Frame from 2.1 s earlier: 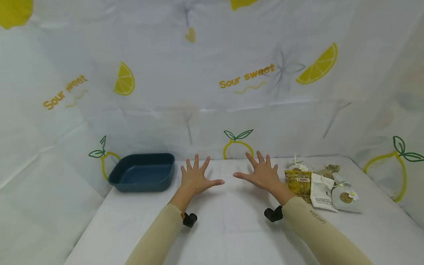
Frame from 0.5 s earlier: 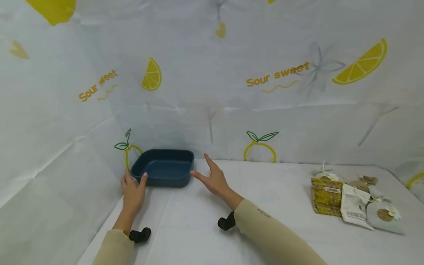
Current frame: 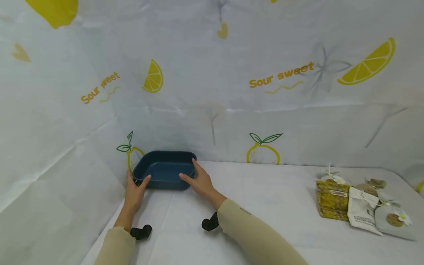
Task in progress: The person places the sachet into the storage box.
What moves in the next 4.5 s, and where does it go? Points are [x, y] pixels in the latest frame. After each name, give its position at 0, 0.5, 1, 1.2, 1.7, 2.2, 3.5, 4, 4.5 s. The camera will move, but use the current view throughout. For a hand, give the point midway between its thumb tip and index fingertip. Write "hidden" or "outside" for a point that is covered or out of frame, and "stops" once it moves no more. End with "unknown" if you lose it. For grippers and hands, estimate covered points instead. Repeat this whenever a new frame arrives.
dark blue storage box: [165, 170] [169, 171] [180, 174] [185, 174] [202, 175] [219, 175] [268, 176] stops
left hand: [141, 172] [149, 173] [162, 176] [166, 176] [183, 175] [201, 174] [250, 174] [250, 172] unknown
right hand: [192, 167] [198, 168] [210, 171] [215, 171] [233, 173] [252, 173] [308, 175] stops

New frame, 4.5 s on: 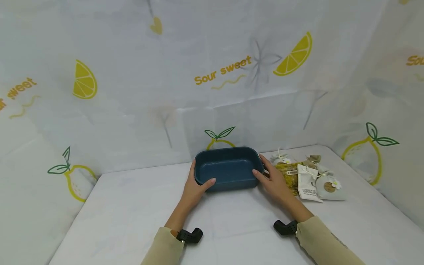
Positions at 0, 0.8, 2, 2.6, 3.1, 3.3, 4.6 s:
yellow sachet: [288, 177] [288, 177] [290, 176] [289, 178] [287, 180] [286, 180] [265, 164]
right hand: [262, 162] [282, 172] [293, 167] [292, 169] [287, 174] [282, 179] [265, 163]

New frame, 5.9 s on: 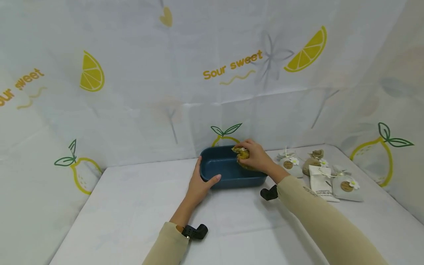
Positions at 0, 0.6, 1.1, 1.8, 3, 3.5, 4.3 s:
yellow sachet: [244, 157] [240, 163] [240, 165] [244, 165] stops
right hand: [241, 154] [238, 162] [238, 164] [247, 160] [306, 167] [321, 183] [309, 188]

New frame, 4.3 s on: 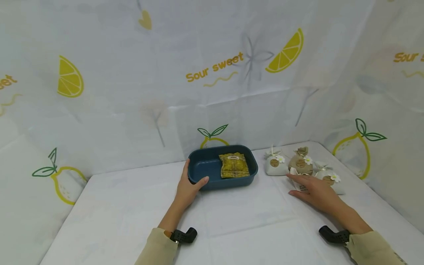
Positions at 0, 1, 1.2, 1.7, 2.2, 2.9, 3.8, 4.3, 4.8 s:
white sachet with printed text: [299, 180] [299, 180] [299, 182] [279, 182] [285, 184] [285, 187] [291, 188] [270, 169] [245, 160]
right hand: [295, 185] [300, 180] [300, 182] [285, 188] [286, 184] [284, 188] [287, 183] [269, 168] [243, 157]

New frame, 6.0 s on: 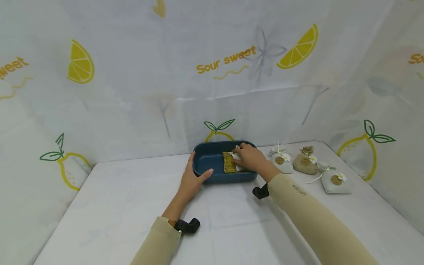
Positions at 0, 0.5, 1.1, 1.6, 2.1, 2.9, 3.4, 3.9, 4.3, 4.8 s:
pale gray pouch sachet with daisy: [336, 181] [336, 181] [336, 181] [336, 181] [336, 181] [333, 180] [334, 179] [328, 166] [311, 158] [289, 147]
right hand: [237, 158] [248, 147] [291, 150] [329, 155] [332, 165] [327, 176] [330, 176] [323, 164] [306, 155] [285, 145]

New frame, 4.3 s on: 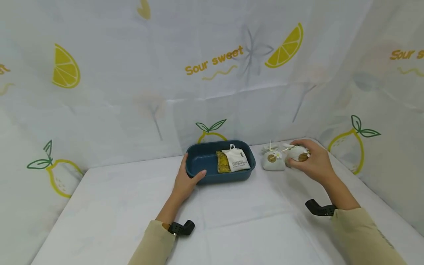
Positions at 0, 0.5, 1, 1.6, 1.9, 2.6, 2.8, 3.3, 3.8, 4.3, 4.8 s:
pale gray pouch sachet with daisy: [299, 155] [278, 145] [257, 141] [234, 152] [226, 155] [224, 160] [226, 160] [230, 162] stops
right hand: [296, 152] [276, 143] [255, 140] [231, 150] [223, 152] [223, 162] [224, 159] [246, 146] [267, 147] [270, 153] [269, 159]

